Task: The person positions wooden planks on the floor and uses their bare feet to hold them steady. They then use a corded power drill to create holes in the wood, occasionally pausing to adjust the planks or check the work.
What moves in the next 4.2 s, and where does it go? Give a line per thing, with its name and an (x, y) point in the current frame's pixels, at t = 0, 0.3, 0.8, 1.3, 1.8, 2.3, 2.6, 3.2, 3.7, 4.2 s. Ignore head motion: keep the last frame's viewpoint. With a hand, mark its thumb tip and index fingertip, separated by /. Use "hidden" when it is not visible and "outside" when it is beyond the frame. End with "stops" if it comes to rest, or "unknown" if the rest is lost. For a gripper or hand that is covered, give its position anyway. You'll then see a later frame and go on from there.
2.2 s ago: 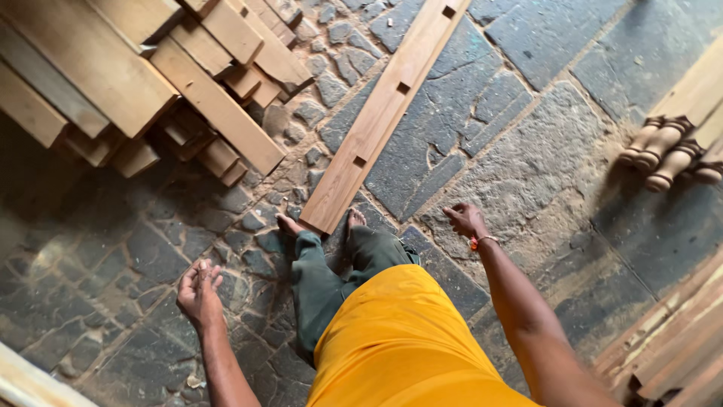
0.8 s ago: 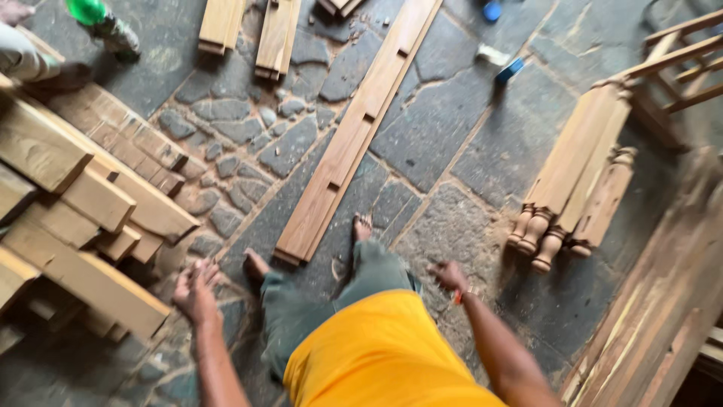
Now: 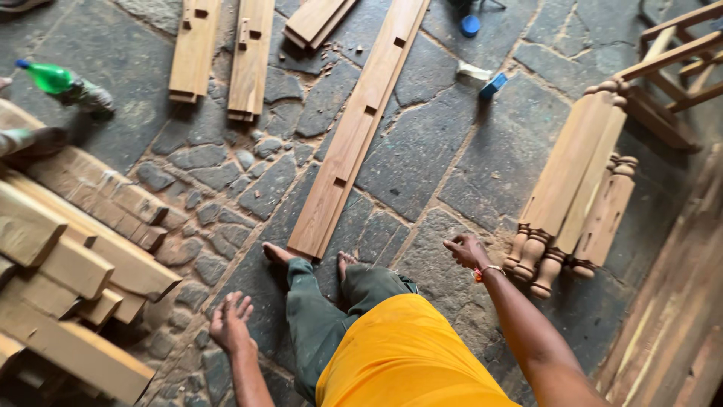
left hand: (226, 294)/(229, 292) (245, 250)/(248, 250) (233, 224)/(236, 225) (234, 145)/(236, 147) (279, 215)/(276, 219) (283, 203)/(283, 210) (242, 176)/(242, 185) (312, 64)/(306, 75) (350, 23)/(343, 35) outside
right hand: (439, 239)/(446, 245) (454, 218)/(462, 224) (420, 167)/(429, 173) (457, 145)/(461, 153) (476, 79)/(479, 88) (452, 89)/(457, 97) (461, 104)/(463, 115) (506, 130)/(506, 141) (496, 148)/(497, 153) (572, 51)/(566, 59)

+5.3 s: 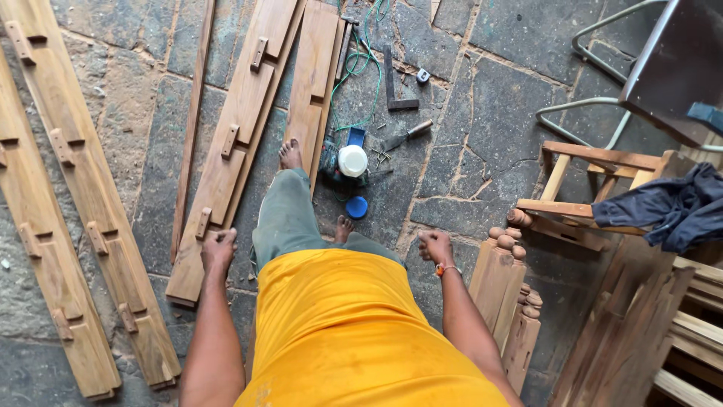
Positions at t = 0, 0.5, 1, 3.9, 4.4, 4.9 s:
left hand: (239, 221)/(235, 227) (181, 120)/(179, 125) (203, 112)/(200, 117) (355, 26)/(355, 37) (353, 30)/(352, 41) (351, 39)/(350, 50)
right hand: (416, 226)/(417, 232) (408, 175)/(409, 183) (407, 200)/(405, 210) unknown

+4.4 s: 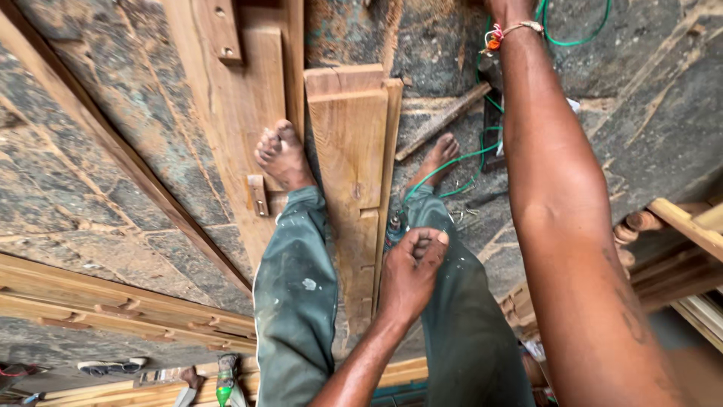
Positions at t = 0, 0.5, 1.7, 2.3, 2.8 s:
left hand: (444, 238)/(440, 239) (435, 229)/(432, 231) (345, 205)/(342, 203) (364, 262)/(358, 259) (338, 245)/(338, 241)

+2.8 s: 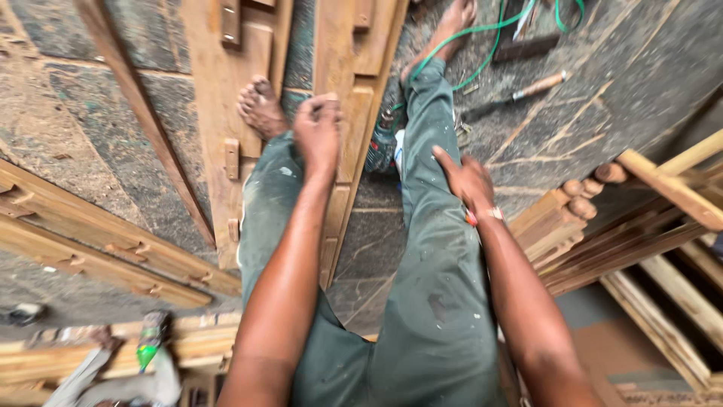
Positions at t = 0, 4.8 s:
left hand: (333, 79)/(331, 82) (367, 97)/(358, 108)
right hand: (432, 151)/(460, 158) (406, 175)/(424, 170)

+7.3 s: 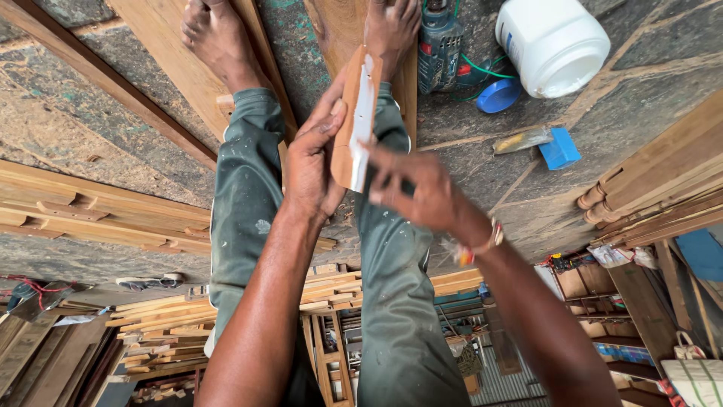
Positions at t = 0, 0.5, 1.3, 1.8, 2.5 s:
left hand: (338, 110)/(351, 70) (339, 109)/(350, 70) (346, 110)/(360, 74) (350, 108)/(364, 70) (335, 102)/(333, 63)
right hand: (377, 197)/(365, 150) (371, 166)/(379, 79) (386, 166)/(392, 89) (386, 167)/(389, 80) (493, 113)/(559, 72)

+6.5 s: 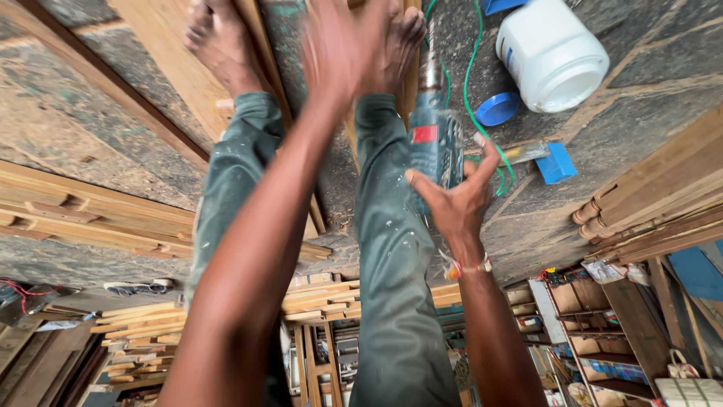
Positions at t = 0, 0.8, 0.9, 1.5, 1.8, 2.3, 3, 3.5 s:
teal corded power drill: (435, 145) (371, 190) (383, 182) (419, 204) (426, 205) (430, 204) (408, 137) (379, 53)
small metal screw: hidden hidden hidden (314, 36) (321, 26) (333, 9) hidden hidden
right hand: (410, 174)/(479, 136) (394, 240)/(413, 222) (398, 243)/(417, 227) (411, 270)/(422, 263) (414, 272)/(423, 268) (415, 275)/(425, 273) (398, 229)/(410, 219) (371, 162)/(391, 138)

